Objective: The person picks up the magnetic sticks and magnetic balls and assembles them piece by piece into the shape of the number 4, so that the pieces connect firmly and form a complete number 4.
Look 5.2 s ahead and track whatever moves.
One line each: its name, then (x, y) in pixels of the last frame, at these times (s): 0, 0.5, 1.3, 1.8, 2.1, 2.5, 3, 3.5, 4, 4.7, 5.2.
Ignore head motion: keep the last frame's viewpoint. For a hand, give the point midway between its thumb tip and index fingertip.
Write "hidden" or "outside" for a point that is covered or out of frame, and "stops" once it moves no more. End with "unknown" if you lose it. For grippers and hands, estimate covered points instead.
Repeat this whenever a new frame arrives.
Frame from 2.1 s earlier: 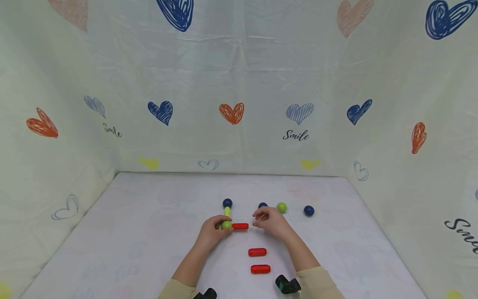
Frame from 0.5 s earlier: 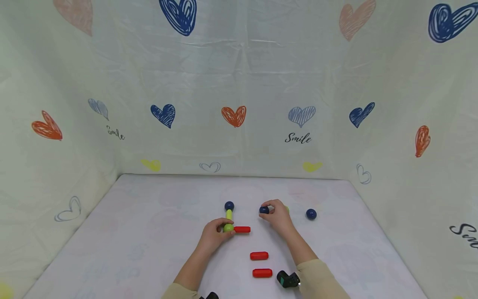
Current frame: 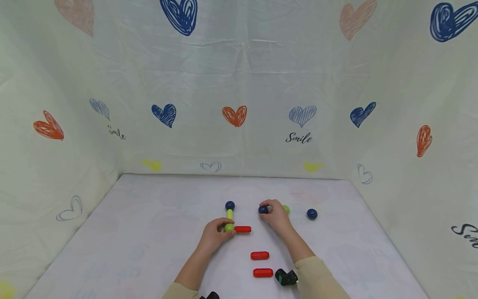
dark blue magnetic ball: (263, 210) (263, 211) (263, 216) (261, 219) (260, 223) (259, 225) (258, 227) (257, 228) stops
right hand: (258, 213) (258, 214) (259, 217) (257, 221) (257, 224) (256, 226) (255, 228) (253, 231) stops

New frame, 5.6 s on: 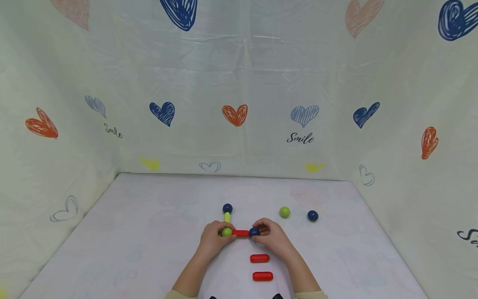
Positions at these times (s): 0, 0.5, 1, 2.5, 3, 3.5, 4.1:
red magnetic stick: (260, 258) (260, 258) (260, 258) (259, 259) (257, 251) (255, 239) (257, 226)
right hand: (250, 235) (254, 232) (255, 242) (251, 264) (251, 257) (251, 243) (254, 230)

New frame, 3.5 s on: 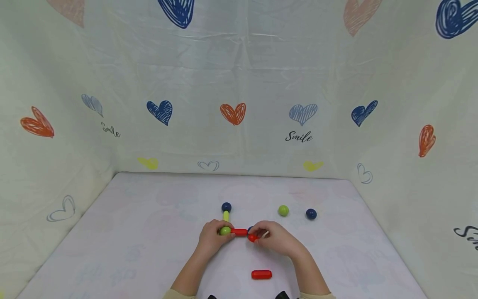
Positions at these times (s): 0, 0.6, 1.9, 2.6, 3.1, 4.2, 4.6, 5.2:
red magnetic stick: (254, 238) (256, 225) (254, 215) (253, 216) stops
right hand: (250, 241) (252, 228) (252, 212) (252, 213) (252, 215) (260, 210) (268, 208) (276, 208)

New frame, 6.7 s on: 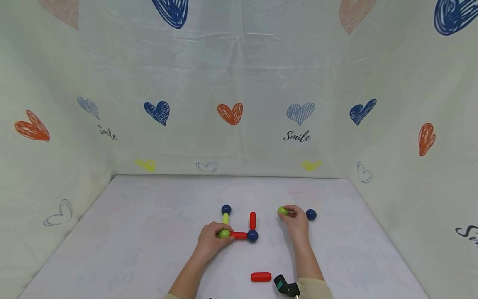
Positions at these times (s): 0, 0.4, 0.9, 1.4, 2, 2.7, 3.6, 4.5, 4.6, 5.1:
lime green magnetic ball: (282, 211) (283, 212) (281, 211) (276, 211) (267, 209) (261, 206) (253, 204) stops
right hand: (280, 213) (281, 214) (279, 215) (275, 213) (265, 211) (258, 207) (252, 204) (250, 205) stops

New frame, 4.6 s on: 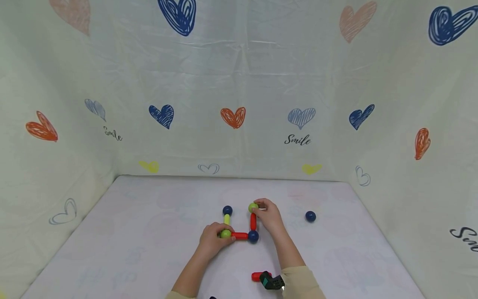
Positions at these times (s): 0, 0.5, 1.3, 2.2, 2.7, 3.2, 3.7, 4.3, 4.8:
right hand: (251, 207) (251, 210) (251, 211) (256, 217) (256, 225) (254, 237) (254, 246) (254, 261) (256, 272)

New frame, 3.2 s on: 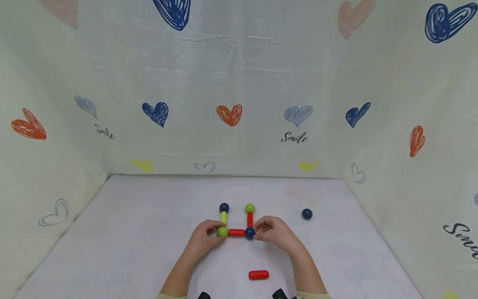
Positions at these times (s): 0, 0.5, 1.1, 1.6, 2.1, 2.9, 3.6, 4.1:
red magnetic stick: (258, 275) (258, 275) (258, 275) (258, 275) (257, 275) (257, 270) (254, 258) (255, 241)
right hand: (251, 235) (251, 245) (251, 260) (254, 271) (253, 278) (250, 271) (249, 258) (249, 239)

